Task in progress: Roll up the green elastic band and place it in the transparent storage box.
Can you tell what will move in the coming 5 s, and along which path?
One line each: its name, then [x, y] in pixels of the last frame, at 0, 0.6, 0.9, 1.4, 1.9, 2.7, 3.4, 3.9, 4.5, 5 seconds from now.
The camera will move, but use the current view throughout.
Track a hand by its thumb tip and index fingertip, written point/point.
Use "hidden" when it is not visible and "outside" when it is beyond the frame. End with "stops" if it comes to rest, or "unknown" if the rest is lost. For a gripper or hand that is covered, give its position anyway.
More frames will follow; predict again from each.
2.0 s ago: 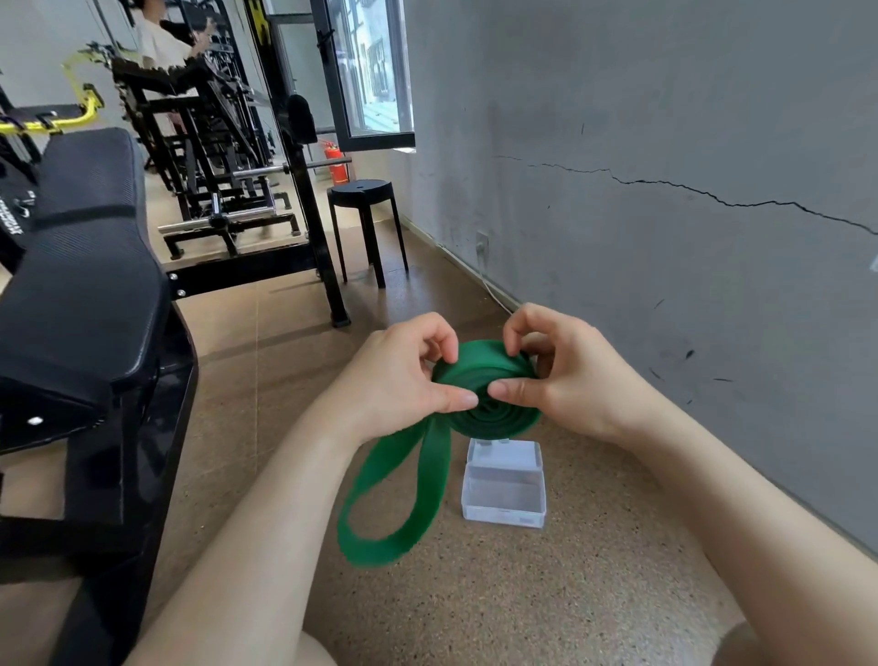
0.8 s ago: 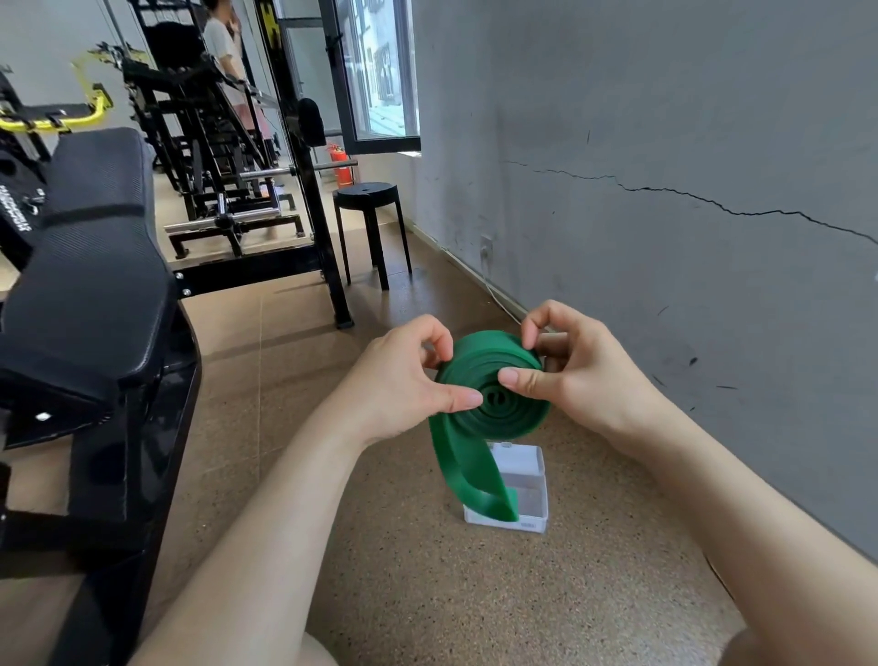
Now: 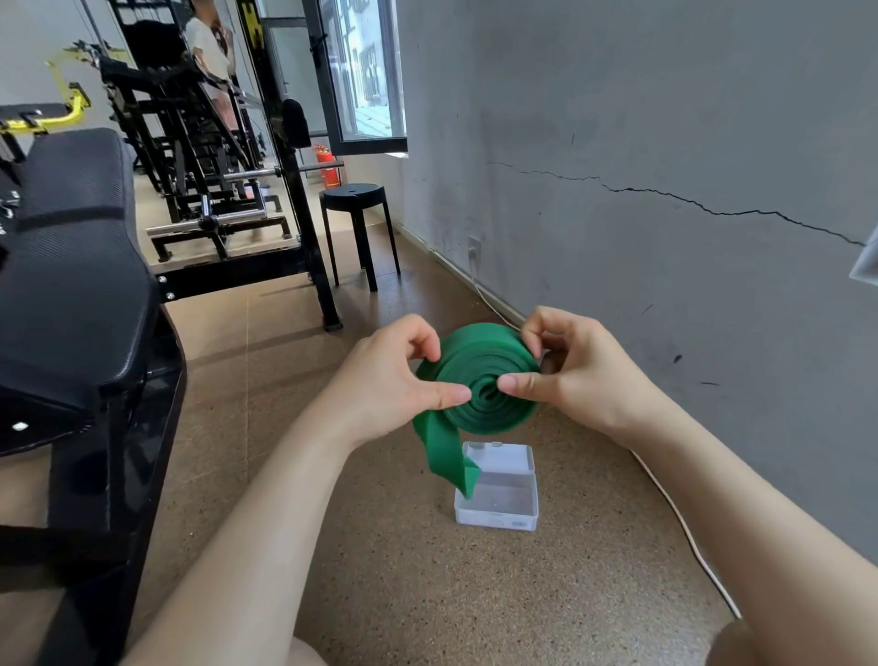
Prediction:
green elastic band: [481, 383] [480, 419] [478, 416] [491, 403] [488, 398] [491, 369] [480, 355] [477, 409] [484, 413] [543, 360]
left hand: [481, 395]/[441, 358] [475, 432]/[451, 383] [471, 424]/[447, 378] [458, 412]/[445, 368] [451, 402]/[473, 371] [463, 337]/[444, 340] [449, 354]/[442, 316] [472, 414]/[480, 368] [470, 397]/[454, 360] [404, 370]/[400, 367]
right hand: [494, 386]/[541, 361] [482, 422]/[458, 349] [476, 410]/[461, 360] [498, 389]/[490, 354] [496, 380]/[490, 351] [503, 341]/[504, 314] [505, 332]/[519, 305] [474, 422]/[479, 369] [486, 396]/[472, 357] [559, 342]/[557, 314]

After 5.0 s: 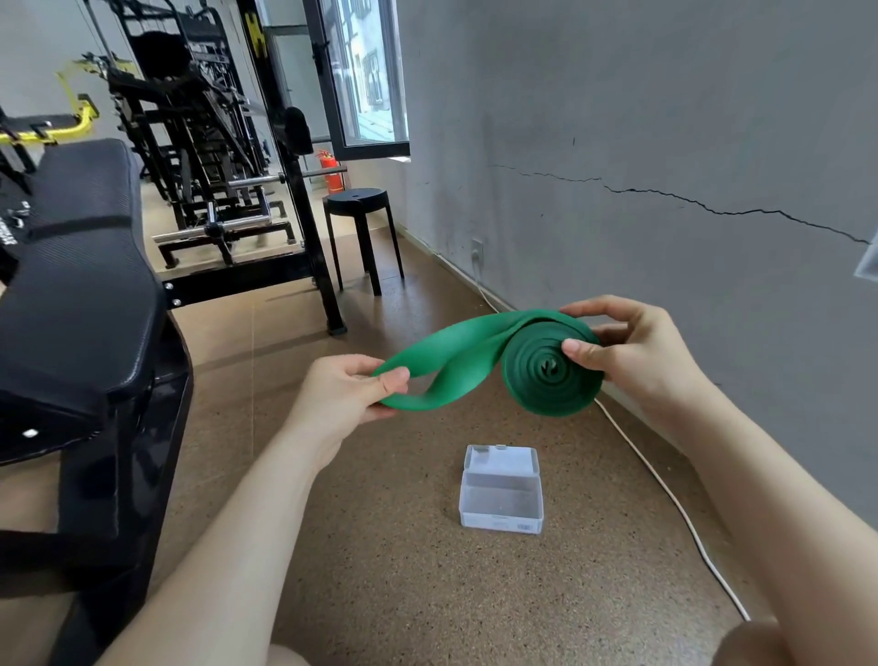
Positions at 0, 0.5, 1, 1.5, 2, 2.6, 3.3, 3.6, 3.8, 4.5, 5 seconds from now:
green elastic band: [543, 364] [547, 364] [537, 380] [512, 406] [499, 400] [493, 383] [483, 401] [482, 395] [495, 371] [514, 325] [474, 342]
left hand: [405, 375]/[401, 371] [385, 369]/[398, 346] [339, 334]/[364, 342] [499, 396]/[464, 386] [462, 379]/[457, 359] [467, 383]/[434, 358] [467, 372]/[444, 360] [463, 354]/[443, 355] [453, 339]/[461, 324] [456, 322]/[451, 313] [460, 340]/[436, 286]
right hand: [560, 345]/[557, 317] [562, 350]/[558, 322] [549, 361]/[540, 332] [509, 390]/[492, 360] [499, 386]/[485, 344] [508, 362]/[505, 306] [496, 384]/[515, 351] [497, 370]/[516, 343] [516, 347]/[538, 325] [545, 319]/[574, 312] [491, 359]/[512, 366]

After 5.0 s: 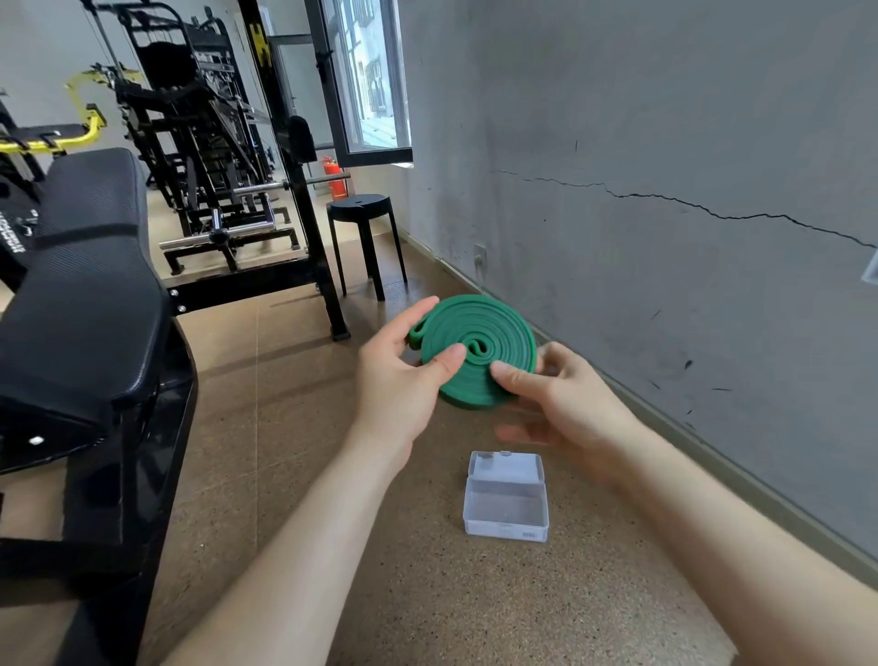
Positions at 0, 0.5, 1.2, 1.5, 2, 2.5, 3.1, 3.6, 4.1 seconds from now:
green elastic band: [477, 350] [473, 437] [505, 477] [490, 493] [511, 511] [507, 509] [498, 534] [506, 546] [502, 549]
transparent hinged storage box: [506, 503] [506, 503] [506, 503] [506, 503] [506, 503] [492, 514] [486, 526] [488, 540] [488, 540]
left hand: [463, 349]/[439, 294] [460, 418]/[479, 352] [515, 449]/[557, 404] [485, 474]/[519, 434] [508, 483]/[512, 460] [499, 559]/[497, 568] [495, 576]/[503, 554] [507, 561]/[499, 508] [497, 533]/[487, 505]
right hand: [494, 367]/[515, 374] [476, 389]/[495, 376] [529, 424]/[554, 418] [502, 453]/[525, 442] [520, 498]/[530, 485] [523, 505]/[536, 499] [515, 531]/[525, 526] [521, 542]/[527, 536] [525, 538]/[531, 531]

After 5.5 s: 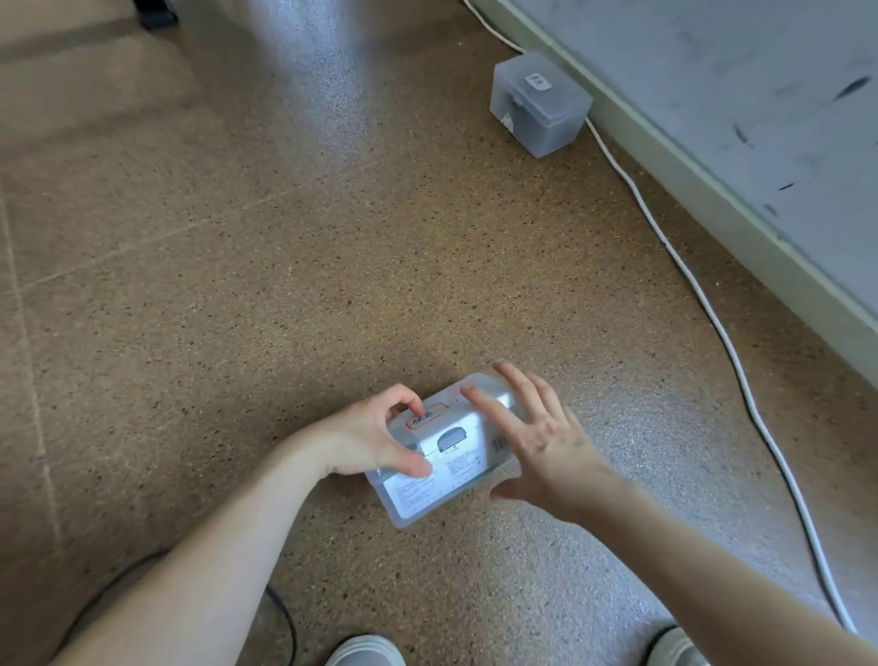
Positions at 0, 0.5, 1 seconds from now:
transparent hinged storage box: [446, 449] [457, 439] [461, 423]
left hand: [431, 475]/[429, 419] [438, 485]/[448, 386] [437, 445]/[437, 404]
right hand: [484, 489]/[465, 383] [492, 472]/[475, 395] [492, 480]/[503, 423]

